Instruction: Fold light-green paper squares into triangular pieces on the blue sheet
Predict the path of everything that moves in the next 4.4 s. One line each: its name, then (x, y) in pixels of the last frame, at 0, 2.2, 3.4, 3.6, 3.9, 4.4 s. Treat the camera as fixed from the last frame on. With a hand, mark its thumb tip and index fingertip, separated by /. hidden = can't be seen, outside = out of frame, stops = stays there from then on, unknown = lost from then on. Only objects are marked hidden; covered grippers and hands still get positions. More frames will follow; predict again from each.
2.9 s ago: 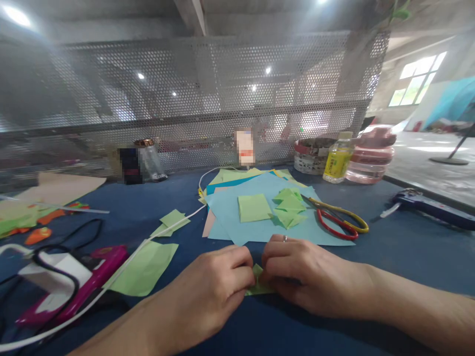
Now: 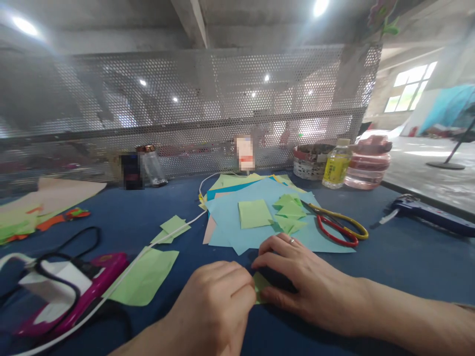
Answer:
folded light-green paper triangle: (260, 287) (289, 200) stops
light-green paper square: (255, 214) hidden (236, 229) (239, 229) (245, 236) (241, 220)
left hand: (246, 295)/(253, 315) (230, 248)/(239, 250) (235, 251)/(243, 226) (234, 251)/(245, 225) (239, 249)/(248, 232) (233, 234)/(234, 239)

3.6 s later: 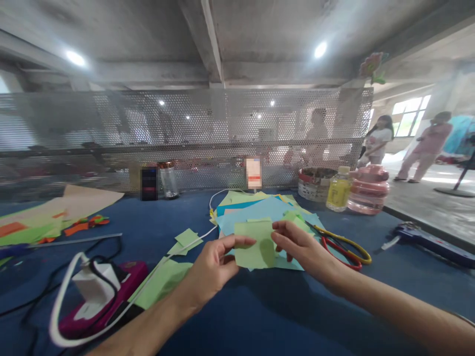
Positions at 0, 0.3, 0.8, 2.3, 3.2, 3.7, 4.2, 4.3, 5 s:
light-green paper square: (255, 244) (260, 250) (257, 237) (261, 257) (260, 263) stops
left hand: (249, 264)/(258, 242) (253, 262)/(260, 248) (248, 249)/(247, 254) (260, 255)/(259, 258) (264, 261)/(259, 264) (265, 273)/(258, 273) (266, 274)/(260, 276) (265, 278)/(258, 277) (257, 273)/(259, 269)
right hand: (272, 233)/(270, 233) (267, 248)/(273, 253) (284, 253)/(269, 243) (270, 251)/(275, 265) (269, 254)/(278, 269) (267, 257)/(273, 271) (263, 274)/(270, 286) stops

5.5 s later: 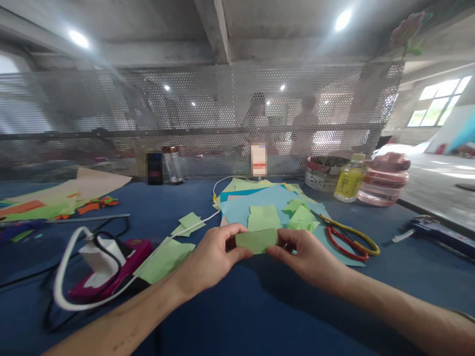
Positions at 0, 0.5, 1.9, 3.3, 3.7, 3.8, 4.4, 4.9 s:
light-green paper square: (257, 241) (257, 238) (257, 243) (254, 264) (253, 270) (254, 270) (250, 267) (250, 266)
left hand: (253, 251)/(252, 247) (246, 248)/(249, 244) (251, 236)/(252, 234) (244, 270)/(252, 239) (243, 278)/(251, 244) (249, 281)/(252, 243) (251, 288)/(253, 242) (250, 280)/(252, 239)
right hand: (268, 247)/(275, 259) (270, 241)/(282, 251) (282, 241)/(280, 250) (280, 269)/(268, 285) (274, 283)/(268, 293) (271, 291)/(266, 295) (262, 273)/(267, 278) (264, 274)/(268, 278)

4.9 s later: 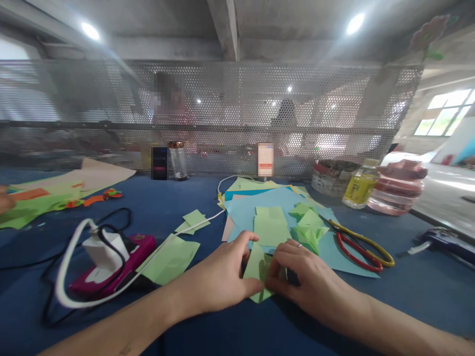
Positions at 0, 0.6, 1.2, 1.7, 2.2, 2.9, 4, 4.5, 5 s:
light-green paper square: (259, 271) (258, 270) (258, 268) (261, 271) (263, 278) (268, 276) (268, 275) (269, 269) (261, 273)
left hand: (260, 286)/(261, 242) (262, 292)/(262, 242) (266, 293)/(262, 242) (268, 300)/(263, 244) (241, 275)/(264, 287) (259, 280)/(264, 293) (251, 278)/(260, 290) (253, 276)/(258, 289) (256, 278)/(247, 264)
right hand: (273, 279)/(278, 285) (275, 279)/(277, 285) (276, 279)/(277, 281) (283, 277)/(276, 274) (287, 277)/(279, 289) (297, 299)/(274, 324) (297, 303)/(274, 321) (294, 311)/(267, 317) (297, 310)/(266, 322)

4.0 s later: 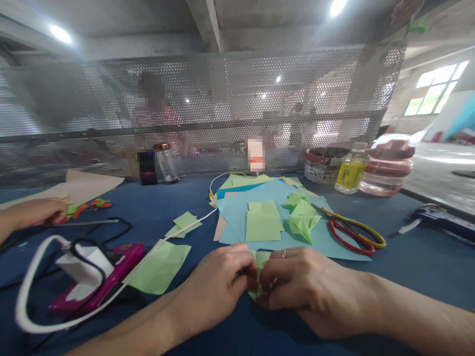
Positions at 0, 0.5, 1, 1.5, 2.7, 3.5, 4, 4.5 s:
light-green paper square: (258, 271) (260, 265) (251, 270) (253, 273) (251, 270) (251, 263) (254, 270) (258, 271)
left hand: (242, 276)/(251, 287) (243, 274)/(248, 286) (247, 275)/(238, 262) (237, 271)/(244, 287) (218, 314)/(238, 331) (238, 311)/(255, 319) (243, 305)/(252, 323) (238, 306)/(254, 326)
right hand: (288, 297)/(265, 318) (285, 306)/(257, 314) (287, 305)/(256, 321) (291, 306)/(255, 319) (264, 272)/(271, 280) (265, 272)/(272, 281) (266, 275)/(265, 268) (259, 285)/(264, 268)

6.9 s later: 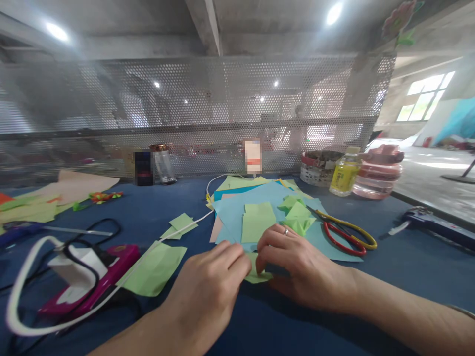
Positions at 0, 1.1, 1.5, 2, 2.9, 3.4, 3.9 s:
light-green paper square: (255, 269) (247, 282) (245, 283) (245, 283) (247, 281) (250, 281) (254, 278)
left hand: (229, 269)/(244, 283) (211, 320)/(234, 344) (215, 320)/(228, 351) (213, 319)/(228, 351) (223, 316)/(241, 341) (214, 323)/(233, 344) (216, 317)/(236, 344)
right hand: (269, 274)/(261, 274) (252, 294)/(261, 290) (256, 289)/(261, 290) (258, 285)/(260, 288) (261, 284)/(260, 278) (253, 297)/(259, 277) (278, 253)/(259, 252)

